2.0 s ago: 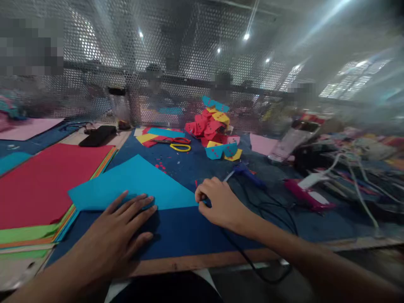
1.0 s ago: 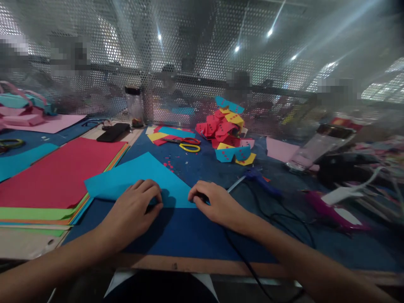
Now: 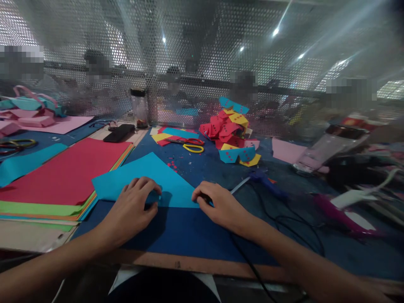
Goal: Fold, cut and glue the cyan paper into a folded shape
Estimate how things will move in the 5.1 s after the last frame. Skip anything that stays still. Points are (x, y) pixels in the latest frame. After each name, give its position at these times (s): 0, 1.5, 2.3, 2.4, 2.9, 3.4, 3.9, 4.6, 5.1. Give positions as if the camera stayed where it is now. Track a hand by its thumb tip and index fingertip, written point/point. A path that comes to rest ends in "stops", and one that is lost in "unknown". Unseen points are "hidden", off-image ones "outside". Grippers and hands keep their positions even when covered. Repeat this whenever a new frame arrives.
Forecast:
cyan paper sheet: (151, 173) (149, 181) (149, 181) (148, 181) (148, 182) (148, 182) (147, 182) (145, 179) (143, 171)
left hand: (153, 200)/(160, 195) (136, 197)/(142, 180) (124, 197)/(131, 175) (122, 197)/(129, 175) (114, 196)/(124, 173) (106, 197)/(120, 174) (99, 199)/(119, 180) (142, 220)/(152, 205) (153, 197)/(153, 199)
right hand: (201, 198)/(194, 202) (201, 198)/(195, 202) (200, 198)/(194, 202) (201, 198)/(194, 202) (201, 198)/(194, 202) (201, 198)/(194, 202) (201, 197)/(194, 201) (195, 199)/(191, 204) (162, 201)/(165, 199)

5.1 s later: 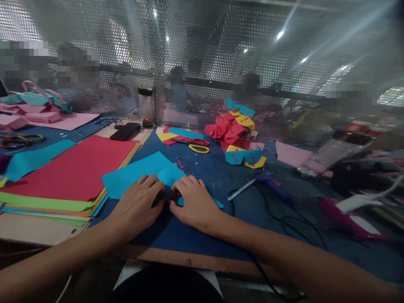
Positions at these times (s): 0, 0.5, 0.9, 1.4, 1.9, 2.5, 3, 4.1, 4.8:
cyan paper sheet: (152, 170) (155, 170) (156, 172) (158, 172) (158, 181) (155, 180) (165, 172) (181, 155) (182, 148)
left hand: (161, 196)/(162, 198) (164, 198)/(162, 197) (165, 199)/(161, 197) (164, 196)/(163, 189) (137, 177)/(131, 164) (127, 165)/(129, 163) (142, 148)/(138, 142) (152, 147)/(148, 157) (146, 139)/(137, 145)
right hand: (170, 201)/(173, 198) (191, 204)/(186, 201) (212, 207)/(204, 204) (216, 203)/(209, 203) (191, 199)/(190, 191) (193, 193)/(192, 182) (184, 161)/(188, 163) (200, 146)/(213, 158) (206, 136)/(211, 150)

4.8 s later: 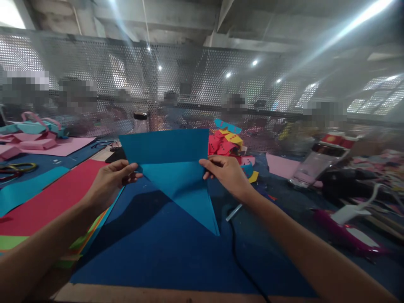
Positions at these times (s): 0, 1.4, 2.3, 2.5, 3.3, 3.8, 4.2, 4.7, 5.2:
cyan paper sheet: (175, 170) (172, 208) (175, 210) stops
left hand: (140, 164)/(131, 170) (139, 218)/(120, 230) (138, 218)/(127, 223) (139, 219)/(127, 223) (140, 220)/(127, 224) (139, 221)/(129, 223) (141, 220)/(130, 221) (140, 218)/(132, 216) (144, 214)/(138, 206)
right hand: (196, 159)/(203, 171) (199, 220)/(213, 229) (199, 220)/(212, 227) (200, 219)/(211, 226) (200, 219)/(211, 225) (201, 219)/(212, 226) (204, 221)/(214, 227) (202, 218)/(214, 227) (206, 220)/(214, 226)

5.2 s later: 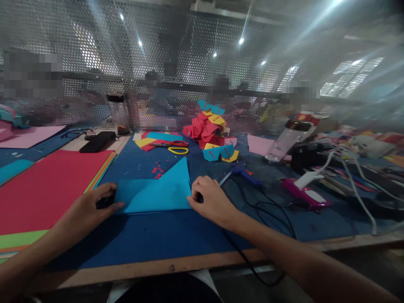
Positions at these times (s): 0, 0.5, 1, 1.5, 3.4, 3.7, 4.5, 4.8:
cyan paper sheet: (159, 193) (159, 193) (160, 193) (158, 195) (162, 200) (162, 201) (165, 199) (165, 198)
left hand: (126, 198)/(121, 192) (130, 200)/(128, 184) (130, 199)/(125, 187) (129, 198)/(119, 196) (134, 200)/(126, 197) (134, 201)/(133, 188) (136, 213)/(150, 207) (147, 230)/(162, 214)

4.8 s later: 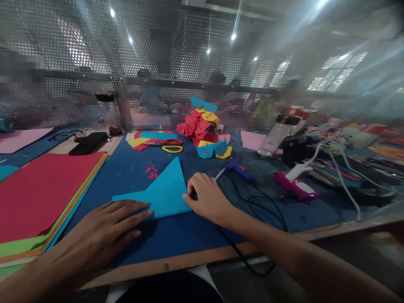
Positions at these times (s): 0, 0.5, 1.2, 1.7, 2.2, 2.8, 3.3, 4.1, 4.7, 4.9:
cyan paper sheet: (159, 197) (158, 198) (159, 197) (159, 195) (156, 193) (154, 193) (155, 193) (157, 193) (163, 186) (163, 187)
left hand: (140, 230)/(156, 213) (142, 236)/(158, 217) (155, 258)/(167, 217) (160, 262)/(171, 219) (164, 257)/(171, 218) (165, 249)/(172, 218) (164, 243)/(172, 217) (162, 222)/(170, 220) (168, 212)/(168, 212) (166, 213)/(168, 210)
right hand: (187, 194)/(191, 194) (187, 194)/(191, 194) (187, 194)/(191, 194) (187, 194)/(191, 194) (174, 204)/(175, 205) (175, 212)/(173, 209) (184, 212)/(179, 208) (199, 204)/(189, 207) (192, 209)/(185, 214) (192, 210)/(185, 215)

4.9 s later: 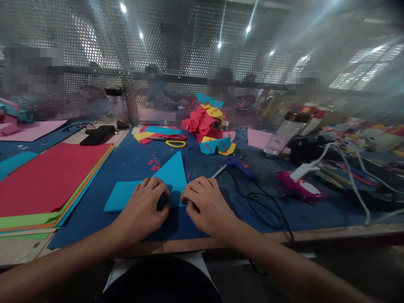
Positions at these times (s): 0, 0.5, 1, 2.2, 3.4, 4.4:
cyan paper sheet: (164, 178) (164, 183) (162, 187) (157, 190) stops
left hand: (165, 202)/(168, 200) (156, 203)/(163, 197) (151, 203)/(157, 198) (126, 206)/(131, 195) (119, 206)/(122, 202) (108, 207)/(111, 201)

